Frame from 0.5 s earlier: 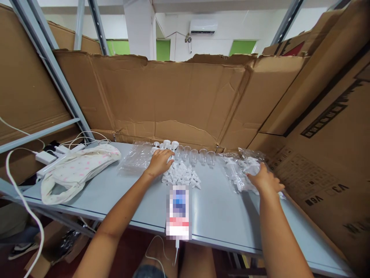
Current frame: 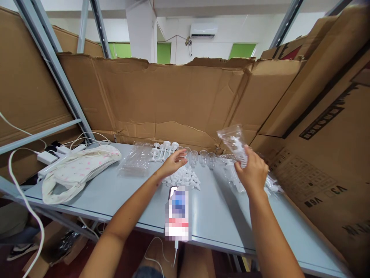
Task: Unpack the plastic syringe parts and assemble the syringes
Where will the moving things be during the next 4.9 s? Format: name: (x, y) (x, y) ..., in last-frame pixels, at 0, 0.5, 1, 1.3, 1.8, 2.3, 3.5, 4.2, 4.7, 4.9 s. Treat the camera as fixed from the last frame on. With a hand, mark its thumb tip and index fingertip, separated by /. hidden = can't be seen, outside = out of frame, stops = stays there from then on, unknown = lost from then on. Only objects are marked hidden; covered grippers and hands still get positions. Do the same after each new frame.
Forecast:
clear plastic bag: (234, 144) (179, 151) (180, 152) (186, 153) (187, 154) (190, 155) (196, 155) stops
clear syringe with white plunger: (239, 152) (182, 156) (186, 158) (190, 160) (192, 161) (194, 162) (199, 161) stops
left hand: (187, 160)/(187, 150) (178, 154)/(175, 145) (167, 150)/(169, 143) (170, 152)/(171, 146) (173, 155)/(165, 144) (170, 156)/(165, 147) (173, 161)/(179, 156) (175, 162)/(173, 163) (167, 154)/(166, 156) (169, 160)/(171, 157)
right hand: (239, 161)/(246, 147) (188, 176)/(185, 158) (201, 160)/(202, 152) (204, 163)/(205, 158) (203, 163)/(207, 158) (205, 164)/(208, 162) (211, 162)/(212, 161) stops

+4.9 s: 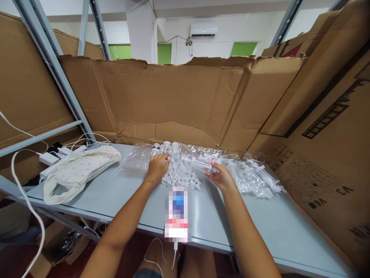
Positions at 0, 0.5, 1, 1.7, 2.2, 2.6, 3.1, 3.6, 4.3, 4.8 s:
clear plastic bag: (194, 157) (192, 158) (191, 156) (192, 158) (193, 159) (194, 160) (193, 161) (192, 164) (193, 164) (192, 158)
clear syringe with white plunger: (198, 164) (197, 166) (199, 164) (197, 165) (195, 167) (196, 167) (192, 171) (186, 176) (184, 171) (176, 157)
left hand: (169, 160)/(171, 157) (165, 159)/(166, 162) (164, 155)/(163, 153) (170, 158)/(168, 154) (171, 160)/(169, 161) (171, 162)/(174, 160) (177, 172)/(181, 166) (179, 171)/(185, 163) (179, 174)/(183, 165) (169, 162)/(172, 155)
right hand: (211, 163)/(213, 162) (209, 164)/(211, 162) (213, 163)/(215, 162) (210, 164)/(211, 161) (210, 164)/(210, 161) (211, 164)/(213, 162) (210, 166)/(209, 159) (208, 168)/(206, 162) (205, 167)/(203, 161) (212, 164)/(209, 158)

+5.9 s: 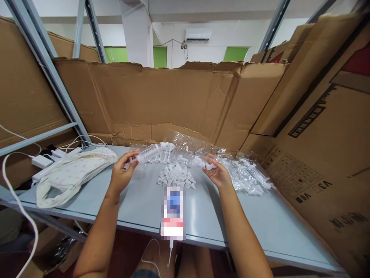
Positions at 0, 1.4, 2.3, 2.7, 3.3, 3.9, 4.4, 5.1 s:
clear plastic bag: (191, 148) (198, 143) (194, 145) (196, 149) (192, 153) (190, 153) (191, 154) (194, 157)
clear syringe with white plunger: (145, 154) (150, 180) hidden hidden hidden hidden hidden hidden
left hand: (138, 161)/(138, 153) (146, 186)/(150, 176) (161, 162)/(164, 154) (171, 151)/(172, 147) (174, 155)/(176, 154) (166, 153)/(163, 147) (166, 154)/(165, 156) (172, 163)/(177, 157)
right hand: (212, 161)/(210, 155) (220, 159)/(215, 154) (215, 159)/(211, 155) (212, 159)/(209, 156) (207, 161)/(205, 157) stops

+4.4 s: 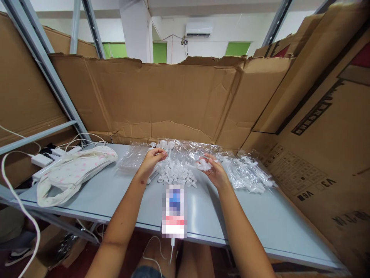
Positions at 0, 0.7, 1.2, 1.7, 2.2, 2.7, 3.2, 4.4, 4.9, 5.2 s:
clear plastic bag: (192, 152) (195, 155) (197, 147) (198, 145) (202, 147) (201, 151) (201, 151) (208, 149) (213, 150) (212, 150)
bunch of white syringe tips: (203, 164) (203, 166) (209, 154) (205, 154) (189, 160) (190, 164) (190, 164) (202, 161) (207, 160) (206, 160)
left hand: (167, 152)/(166, 154) (173, 162)/(178, 156) (171, 155)/(178, 152) (170, 155)/(178, 153) (172, 155)/(180, 155) (183, 168)/(187, 163) (180, 169)/(186, 158) (176, 169)/(183, 166) (173, 176)/(180, 174) (175, 174)/(180, 170)
right hand: (209, 159)/(206, 155) (210, 159)/(205, 154) (212, 159)/(212, 160) (209, 161)/(207, 156) (204, 162)/(201, 150) (199, 161)/(196, 154) (200, 160)/(197, 152) (210, 158)/(207, 151) (215, 157)/(212, 151) (215, 157)/(212, 151)

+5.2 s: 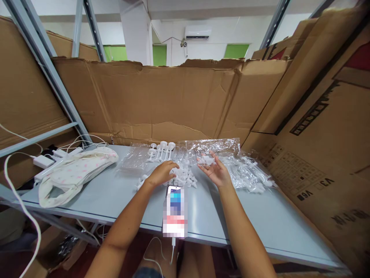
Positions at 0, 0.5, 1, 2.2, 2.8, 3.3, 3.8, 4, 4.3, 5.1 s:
clear plastic bag: (212, 151) (208, 151) (204, 150) (207, 151) (212, 151) (212, 152) (212, 151) (212, 151) (213, 151) (210, 148)
left hand: (175, 175)/(180, 170) (177, 160)/(177, 153) (177, 160)/(176, 155) (151, 199)/(154, 200) (177, 166)/(180, 164) (177, 182)/(182, 179) (183, 179)/(188, 176) (185, 173)/(188, 174) (179, 161)/(181, 163) (184, 157)/(184, 154)
right hand: (215, 157)/(212, 151) (212, 158)/(208, 152) (208, 159)/(203, 152) (210, 158)/(207, 153) (214, 157)/(211, 152) (214, 157)/(212, 153) (214, 157)/(211, 152) (214, 158)/(211, 153) (215, 157)/(212, 153) (210, 158)/(207, 151)

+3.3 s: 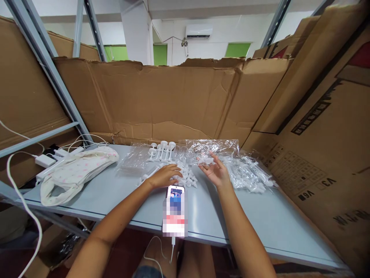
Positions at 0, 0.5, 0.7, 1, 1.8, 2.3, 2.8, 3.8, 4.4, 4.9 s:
clear plastic bag: (212, 151) (212, 151) (212, 151) (213, 150) (210, 148) (212, 143) stops
bunch of white syringe tips: (206, 160) (205, 160) (206, 160) (206, 159) (202, 160) (189, 162) (186, 166) (183, 168) (184, 171) (184, 171)
left hand: (177, 182)/(182, 178) (183, 179)/(188, 176) (185, 172)/(188, 173) (179, 160)/(181, 162) (184, 157)/(185, 153) (184, 161)/(185, 154) (184, 171)/(189, 161) (180, 170)/(186, 165) (177, 173)/(183, 171) (179, 164)/(182, 161)
right hand: (215, 157)/(212, 153) (214, 157)/(212, 152) (214, 157)/(212, 152) (215, 156)/(212, 152) (210, 157)/(207, 150) (207, 159)/(206, 150) (209, 157)/(206, 150) (211, 156)/(208, 151) (216, 155)/(214, 150) (216, 155)/(213, 150)

